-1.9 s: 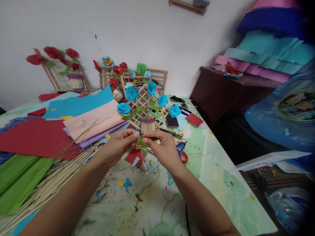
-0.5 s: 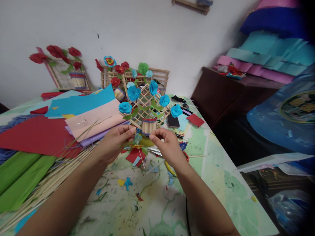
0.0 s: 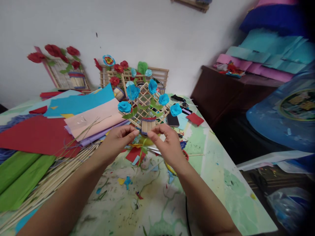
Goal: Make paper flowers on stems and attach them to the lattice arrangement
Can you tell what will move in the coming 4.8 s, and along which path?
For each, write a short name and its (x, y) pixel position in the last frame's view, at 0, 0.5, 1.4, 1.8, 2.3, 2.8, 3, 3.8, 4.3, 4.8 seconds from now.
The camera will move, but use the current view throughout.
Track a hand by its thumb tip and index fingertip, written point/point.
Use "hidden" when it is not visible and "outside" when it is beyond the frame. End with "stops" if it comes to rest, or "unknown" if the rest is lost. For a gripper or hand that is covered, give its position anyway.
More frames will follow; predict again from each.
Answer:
thin stick stem wrapped in green paper: (141, 147) (141, 141) (140, 143) (139, 143) (138, 143) (138, 143) (137, 144) (133, 156) (130, 152) (128, 143)
blue hot glue gun: (183, 146) (183, 146) (183, 146) (183, 146) (183, 146) (183, 146) (183, 146) (183, 146) (183, 146) (174, 151)
left hand: (141, 131)/(137, 138) (143, 135)/(138, 142) (141, 138)/(134, 143) (141, 138)/(134, 144) (142, 136)/(131, 145) (143, 135)/(133, 145) (143, 134)/(132, 144) (133, 154)/(129, 162) (133, 157)/(128, 167) (128, 154)/(124, 163)
right hand: (148, 131)/(151, 136) (144, 142)/(141, 145) (144, 145)/(143, 151) (142, 147)/(140, 153) (139, 148)/(139, 155) (140, 146)/(140, 155) (138, 147)/(138, 154) (138, 163)/(135, 164) (170, 169)/(170, 174) (176, 163)/(181, 152)

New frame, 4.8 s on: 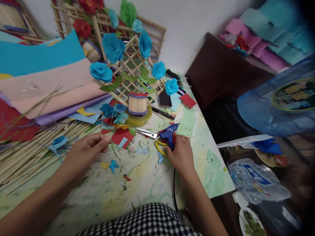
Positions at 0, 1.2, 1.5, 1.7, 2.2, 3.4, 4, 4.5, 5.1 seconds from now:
thin stick stem wrapped in green paper: (111, 125) (106, 126) (108, 128) (112, 135) (112, 135) (102, 131) (104, 133) stops
blue hot glue gun: (168, 135) (144, 165) stops
scissors with red and yellow handles: (157, 138) (156, 138) (161, 135) (158, 137) (161, 154) (142, 166) (141, 166) stops
left hand: (111, 138)/(107, 147) (106, 137)/(101, 148) (108, 141)/(104, 152) (113, 146)/(108, 158) (116, 143)/(111, 154) (105, 139)/(103, 149) stops
right hand: (167, 145)/(173, 135) (166, 146)/(162, 135) (165, 143)/(168, 132) (164, 142)/(167, 124) (153, 154)/(158, 137) (137, 172)/(144, 156) (134, 172)/(142, 156) (135, 171)/(142, 158) (136, 169)/(142, 157)

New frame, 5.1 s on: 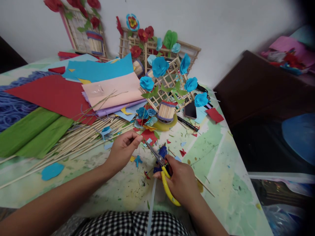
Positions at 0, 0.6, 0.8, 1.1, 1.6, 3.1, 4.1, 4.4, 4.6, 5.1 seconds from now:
thin stick stem wrapped in green paper: (141, 130) (141, 132) (146, 141) (141, 152) (124, 156) (172, 101) (167, 106) (166, 108) (165, 108) (163, 106)
scissors with red and yellow handles: (163, 165) (183, 152) (184, 149) (186, 155) (218, 159) stops
left hand: (142, 136)/(139, 144) (142, 137)/(138, 147) (145, 149)/(140, 160) (142, 164)/(132, 179) (124, 158)/(122, 167) (176, 114)/(166, 117) (173, 113)/(161, 118) (174, 112)/(157, 118) (174, 112)/(156, 119) (174, 111)/(154, 120)
right hand: (158, 169)/(163, 160) (179, 155)/(186, 146) (187, 154)/(191, 142) (185, 148)/(182, 148) (135, 156)/(132, 150) (180, 120)/(177, 128) (176, 125)/(172, 130) (175, 126)/(171, 131) stops

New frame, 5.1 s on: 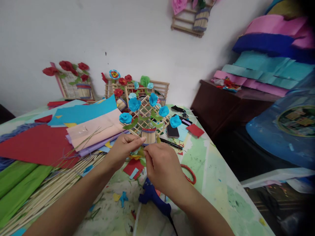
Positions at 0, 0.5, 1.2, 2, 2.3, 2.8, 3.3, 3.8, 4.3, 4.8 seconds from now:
thin stick stem wrapped in green paper: (135, 136) (130, 136) (130, 136) (126, 133) (141, 142) (139, 138) (136, 139) (132, 138) (125, 133) (125, 133)
left hand: (146, 138)/(129, 150) (145, 135)/(130, 151) (143, 134)/(132, 152) (141, 133)/(132, 152) (148, 142)/(148, 146) (146, 139)/(138, 148) (144, 141)/(133, 150) (145, 140)/(130, 152) (144, 136)/(130, 153) (144, 134)/(133, 154)
right hand: (147, 153)/(145, 159) (147, 151)/(147, 158) (148, 150)/(147, 155) (147, 150)/(146, 156) (147, 146)/(145, 150) (149, 147)/(147, 152) (147, 152)/(144, 156) (145, 153)/(142, 158) (147, 151)/(147, 160) (146, 150)/(145, 153)

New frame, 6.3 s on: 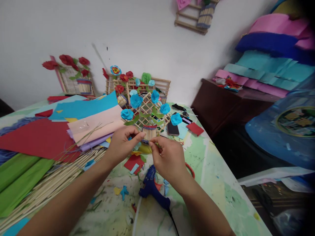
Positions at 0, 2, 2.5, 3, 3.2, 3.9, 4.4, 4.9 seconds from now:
thin stick stem wrapped in green paper: (129, 113) (126, 111) (140, 128) (148, 141) (148, 143) (147, 144) (146, 145) (144, 136)
left hand: (145, 133)/(138, 142) (139, 127)/(132, 136) (149, 137)/(139, 144) (151, 138)/(142, 147) (150, 138)/(142, 147) (149, 139)/(140, 147) (150, 138)/(139, 148) (144, 133)/(144, 135)

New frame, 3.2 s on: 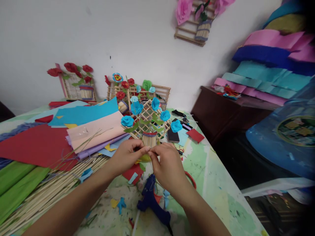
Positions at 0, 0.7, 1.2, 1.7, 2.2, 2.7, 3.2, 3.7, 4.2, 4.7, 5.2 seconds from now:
thin stick stem wrapped in green paper: (148, 152) (147, 153) (145, 154) (144, 145) (143, 132) (140, 136) (139, 132) (139, 132) (141, 123) (138, 123) (128, 116)
left hand: (150, 147)/(141, 156) (148, 147)/(139, 156) (150, 147)/(139, 157) (143, 142)/(143, 144) (145, 142)/(141, 145) (145, 143)/(138, 147) (146, 143)/(141, 149) (145, 142)/(139, 149) (146, 145)/(143, 151) (142, 140)/(138, 147) (135, 137)/(131, 142)
right hand: (151, 152)/(151, 161) (148, 154)/(149, 164) (146, 156)/(146, 165) (148, 156)/(146, 162) (148, 157)/(145, 162) (147, 155)/(144, 161) (148, 155)/(145, 162) (147, 155)/(144, 162) (151, 150)/(149, 157) (174, 137)/(172, 138) (148, 192)/(155, 180)

